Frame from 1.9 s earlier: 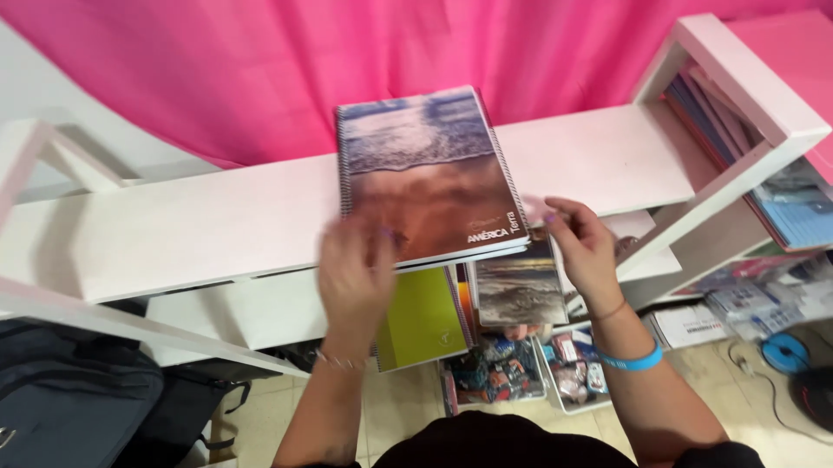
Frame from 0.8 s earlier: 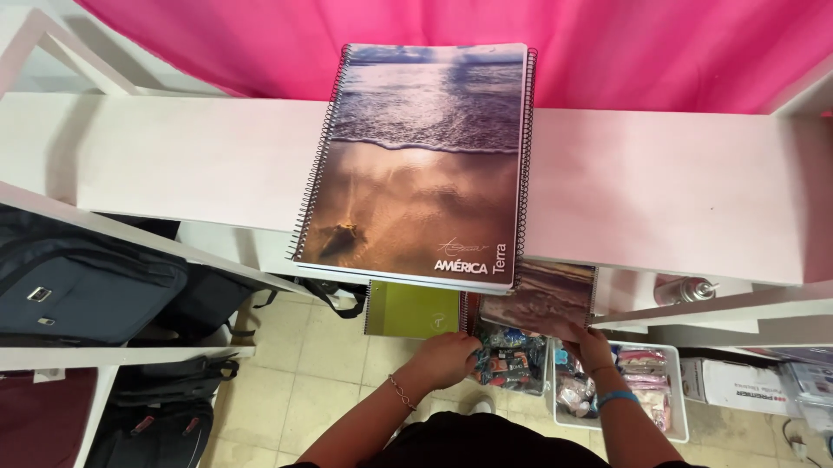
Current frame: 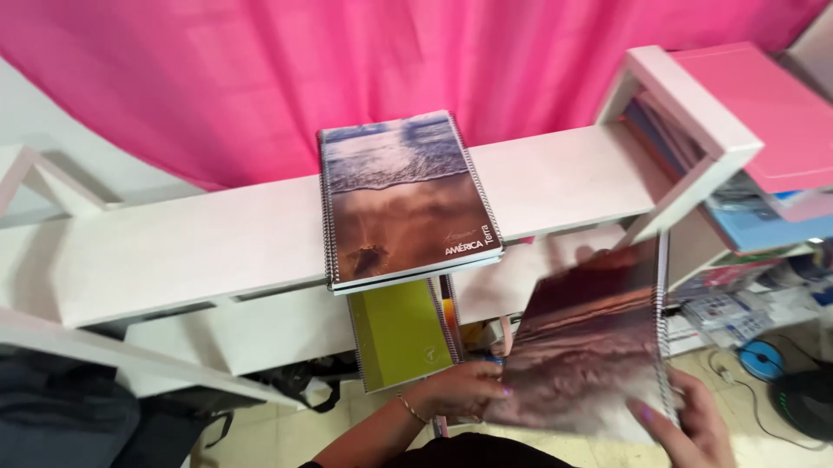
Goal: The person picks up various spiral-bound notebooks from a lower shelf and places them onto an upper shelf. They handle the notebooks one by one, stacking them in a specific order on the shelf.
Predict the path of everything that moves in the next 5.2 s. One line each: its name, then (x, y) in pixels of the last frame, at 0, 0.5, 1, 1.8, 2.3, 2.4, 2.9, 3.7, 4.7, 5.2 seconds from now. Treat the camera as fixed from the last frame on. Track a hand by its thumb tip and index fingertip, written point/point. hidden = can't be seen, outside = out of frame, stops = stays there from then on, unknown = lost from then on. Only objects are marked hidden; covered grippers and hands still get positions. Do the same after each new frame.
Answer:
spiral notebook with gray cloudscape cover: (588, 341) (607, 190) (405, 180) (397, 192) (406, 196) (406, 196) (406, 196) (406, 196) hidden hidden
lime green spiral notebook: (400, 331) (400, 331) (400, 331) (400, 331) (400, 331) (397, 343) (389, 331) (140, 397) (386, 196) (396, 196)
left hand: (511, 392)/(512, 389) (438, 303)/(446, 274) (341, 238)/(343, 229) (324, 255)/(315, 229) (368, 369)/(348, 374) (374, 372)/(354, 380) (369, 363)/(359, 364) outside (333, 252)/(305, 241) (298, 277)/(286, 254)
right hand: (636, 408)/(653, 375) (687, 361)/(735, 323) (476, 226)/(489, 201) (479, 228)/(494, 200) (452, 348)/(451, 343) (444, 365)/(443, 357) (434, 389)/(430, 383) (373, 433)/(349, 374) (460, 239)/(482, 208) (495, 232)/(502, 206)

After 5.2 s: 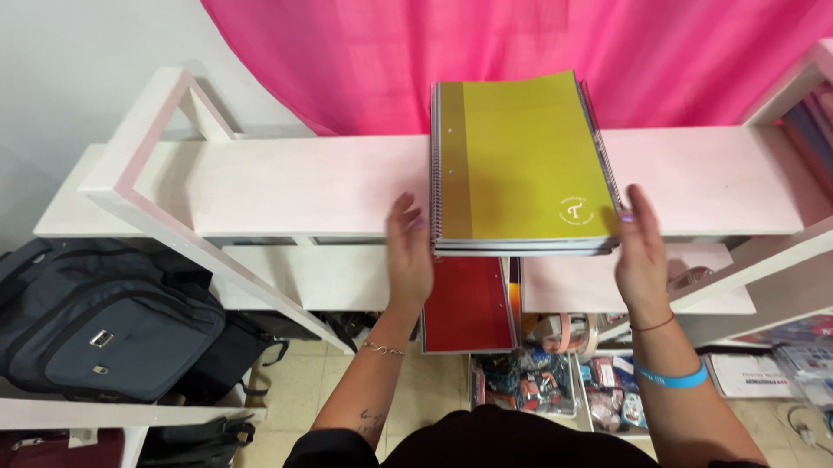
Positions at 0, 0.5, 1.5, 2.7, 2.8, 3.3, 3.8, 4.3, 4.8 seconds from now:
red spiral notebook: (466, 302) (468, 309) (467, 313) (479, 307) (480, 306) (420, 348) (347, 374) (258, 378) (537, 114)
left hand: (420, 221)/(406, 198) (434, 341)/(428, 347) (426, 339)/(423, 335) (463, 324)/(457, 340) (464, 322)/(458, 330) (385, 386)/(380, 375) unknown
right hand: (625, 215)/(635, 190) (548, 317)/(535, 320) (540, 328)/(529, 337) (553, 333)/(533, 343) (555, 334)/(535, 343) (496, 337)/(479, 339) (442, 351)/(423, 308) (458, 353)/(436, 301) (615, 185)/(648, 138)

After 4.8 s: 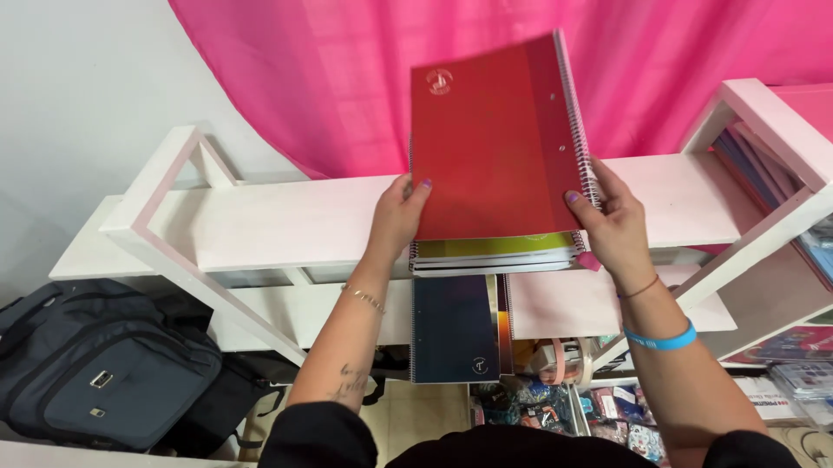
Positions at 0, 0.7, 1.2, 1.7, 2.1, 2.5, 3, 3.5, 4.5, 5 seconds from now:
red spiral notebook: (497, 140) (487, 183) (492, 185) (492, 185) (492, 185) (492, 185) (492, 185) (492, 185) hidden hidden
navy blue spiral notebook: (454, 326) (454, 326) (454, 326) (458, 334) (429, 321) (349, 394) (309, 308) (482, 175) (499, 189) (499, 189)
spiral notebook with sunlit hills cover: hidden hidden hidden hidden (450, 307) (450, 307) (450, 307) (450, 307) (450, 307) (465, 340)
left hand: (433, 179)/(420, 174) (436, 210)/(416, 199) (393, 316)/(392, 315) (436, 363)/(428, 374) (401, 363)/(399, 355) (338, 464)/(324, 463) (322, 456)/(299, 424) (423, 222)/(413, 209) (385, 263)/(395, 261) (430, 360)/(421, 360)
right hand: (569, 194)/(591, 155) (558, 221)/(574, 197) (602, 294)/(589, 289) (558, 335)/(538, 346) (499, 354)/(502, 346) (435, 369)/(424, 364) (465, 312)/(444, 274) (553, 216)/(554, 192) (595, 243)/(602, 222) (502, 339)/(499, 331)

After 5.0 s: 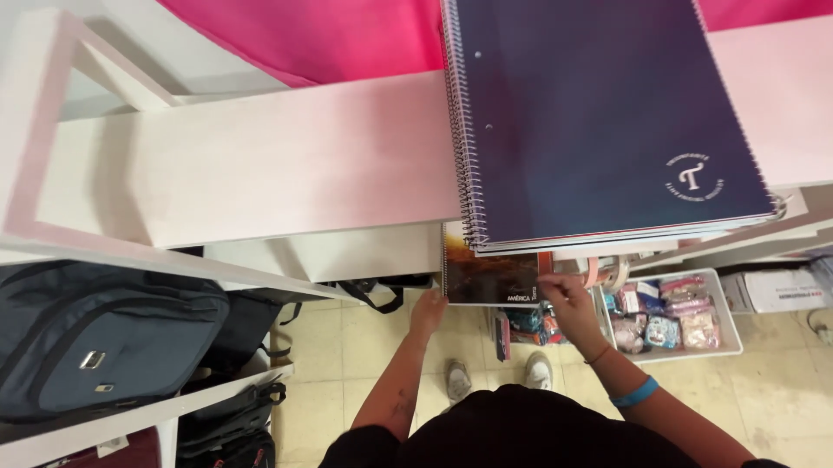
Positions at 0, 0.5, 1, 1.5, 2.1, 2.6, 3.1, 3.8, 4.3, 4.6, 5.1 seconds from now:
spiral notebook with sunlit hills cover: (491, 266) (494, 272) (495, 255) (391, 369) (304, 265) (275, 199) (259, 166) (244, 148) outside (34, 227) (96, 183)
left hand: (451, 290)/(440, 287) (462, 281)/(454, 290) (449, 284)/(436, 277) (392, 456)/(383, 436) (256, 391)/(239, 349) (211, 300)/(219, 292) (182, 261)/(205, 263) (157, 301)/(176, 290) outside outside outside/(22, 272)
right hand: (544, 283)/(541, 274) (550, 321)/(547, 314) (555, 314)/(564, 304) (476, 381)/(458, 334) (412, 334)/(412, 276) (341, 275)/(358, 231) (313, 236)/(333, 194) (313, 283)/(330, 220) (76, 364)/(57, 282) (38, 327)/(64, 262) (117, 274)/(120, 292)

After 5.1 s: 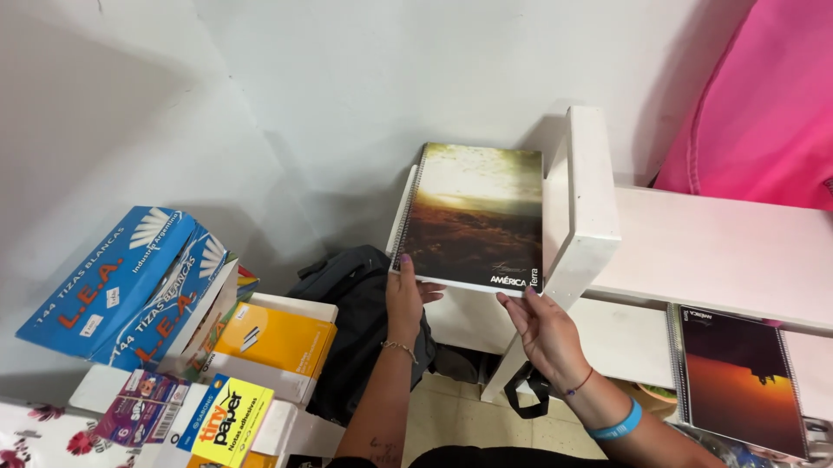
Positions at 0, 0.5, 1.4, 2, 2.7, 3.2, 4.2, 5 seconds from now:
spiral notebook with sunlit hills cover: (474, 214) (476, 205) (420, 201) (420, 201) (420, 201) (420, 201) (420, 201) hidden
spiral notebook with orange sunset cover: (738, 374) (738, 374) (738, 374) (723, 391) (751, 376) (593, 454) (457, 214) (462, 196)
left hand: (407, 257)/(418, 266) (399, 242)/(411, 256) (658, 410)/(649, 422) (704, 423)/(675, 406) (679, 381)/(700, 402) outside (399, 263)/(391, 252) (411, 248)/(430, 271)
right hand: (528, 290)/(531, 306) (529, 274)/(516, 282) (684, 427)/(669, 424) (763, 440)/(777, 442) (816, 425)/(806, 402) (671, 451)/(626, 406) (513, 287)/(503, 275) (508, 272)/(489, 282)

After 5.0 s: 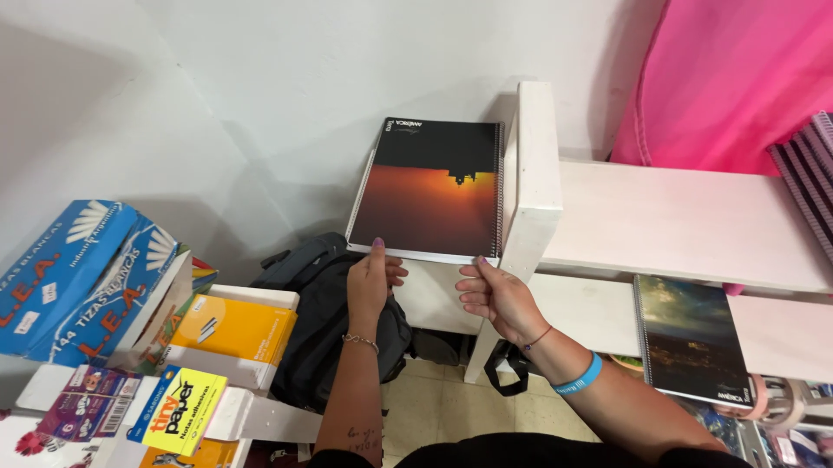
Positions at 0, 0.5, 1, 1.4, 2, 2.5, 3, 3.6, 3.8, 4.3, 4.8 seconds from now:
spiral notebook with stormy teal sky cover: (692, 338) (692, 338) (692, 338) (713, 373) (649, 391) (485, 429) (399, 224) (430, 188) stops
left hand: (380, 241)/(402, 263) (551, 347)/(542, 364) (632, 399)/(633, 398) (673, 369)/(647, 366) (592, 424)/(589, 424) outside (337, 292)/(317, 273) (367, 212)/(349, 193) (361, 210)/(349, 193) (352, 212)/(333, 195) (678, 281)/(688, 276)
right hand: (479, 260)/(462, 271) (554, 361)/(547, 366) (720, 407)/(709, 410) (763, 413)/(752, 417) (688, 395)/(673, 391) (576, 402)/(539, 371) (490, 314)/(477, 275) (476, 334)/(459, 325) (478, 336)/(462, 327) (502, 338)/(485, 326) (781, 347)/(785, 317)

